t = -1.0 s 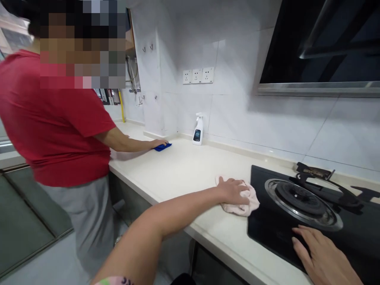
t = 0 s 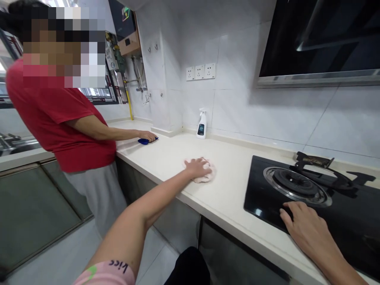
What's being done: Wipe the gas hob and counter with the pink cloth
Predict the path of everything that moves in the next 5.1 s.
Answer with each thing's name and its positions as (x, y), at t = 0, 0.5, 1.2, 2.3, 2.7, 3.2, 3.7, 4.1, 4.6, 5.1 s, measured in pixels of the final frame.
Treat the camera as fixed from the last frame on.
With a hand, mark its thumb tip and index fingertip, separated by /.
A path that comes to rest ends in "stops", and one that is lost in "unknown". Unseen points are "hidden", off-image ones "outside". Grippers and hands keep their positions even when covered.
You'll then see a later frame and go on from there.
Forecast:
pink cloth: (202, 170) (221, 215) (168, 184) (296, 255) (277, 244) outside hidden (336, 254) (290, 207) (260, 196)
left hand: (213, 171)/(209, 164) (228, 222)/(231, 203) (172, 192)/(175, 175) outside/(329, 256) (244, 203)/(253, 197) (239, 196)/(238, 191) (242, 195)/(241, 193) (243, 194)/(242, 192) (243, 192)/(243, 186) (240, 186)/(237, 175)

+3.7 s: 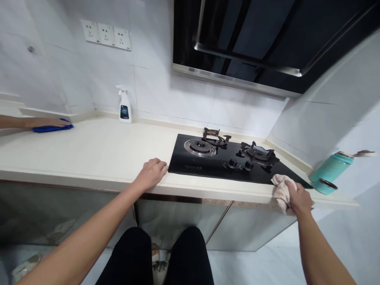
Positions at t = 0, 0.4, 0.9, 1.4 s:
pink cloth: (287, 194) (212, 179) (196, 165) (180, 164)
left hand: (166, 167)/(166, 167) (166, 166)/(167, 165) (165, 164)/(167, 160) (162, 160)/(161, 153)
right hand: (286, 180)/(286, 185) (201, 167)/(206, 168) (195, 156)/(196, 155) (170, 157)/(174, 156)

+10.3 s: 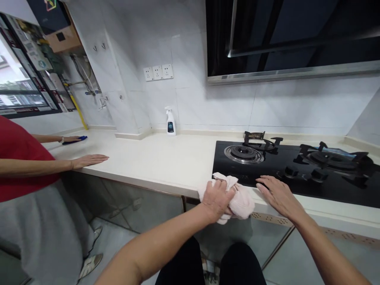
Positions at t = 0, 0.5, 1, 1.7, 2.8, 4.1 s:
pink cloth: (230, 199) (244, 200) (227, 192) outside (254, 186) (221, 179)
left hand: (235, 212)/(234, 187) (231, 199)/(237, 188) (206, 172)/(206, 171) (209, 173)/(206, 172) (212, 175)/(208, 172) (206, 169)/(205, 166)
right hand: (260, 186)/(257, 181) (227, 207)/(230, 185) (208, 200)/(207, 182) (362, 220)/(366, 206) (239, 176)/(241, 173) (207, 176)/(207, 169)

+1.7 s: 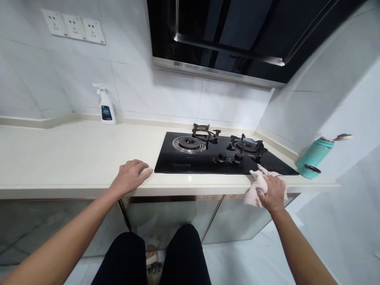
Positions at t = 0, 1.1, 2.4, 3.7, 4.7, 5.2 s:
pink cloth: (263, 188) (194, 176) (165, 174) (178, 187) (262, 186) (228, 188)
right hand: (255, 187)/(258, 178) (182, 169)/(184, 166) (148, 173)/(150, 166) (161, 189)/(168, 177) (255, 193)/(258, 182) (213, 195)/(219, 179)

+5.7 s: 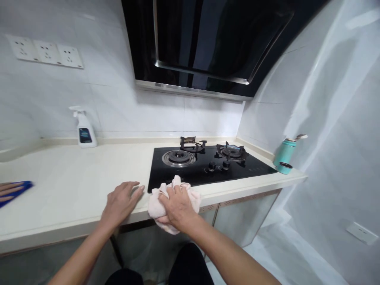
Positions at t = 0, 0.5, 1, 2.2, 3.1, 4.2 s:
pink cloth: (172, 205) (157, 212) (173, 205) (51, 233) (132, 186) (146, 190)
left hand: (142, 188)/(140, 186) (152, 214)/(152, 192) (184, 215)/(187, 195) (62, 225)/(73, 204) (144, 175)/(143, 172) (155, 179)/(153, 173)
right hand: (157, 222)/(159, 194) (158, 216)/(148, 198) (193, 186)/(188, 183) (192, 189)/(188, 185) stops

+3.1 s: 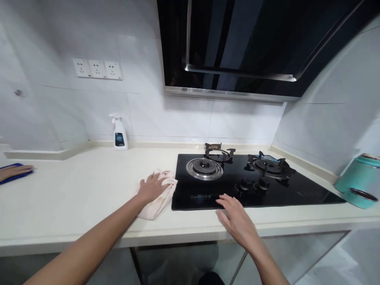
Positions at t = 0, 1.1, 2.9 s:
pink cloth: (157, 194) (171, 202) (124, 180)
left hand: (169, 184)/(168, 179) (180, 191)/(178, 184) (135, 172)/(129, 170)

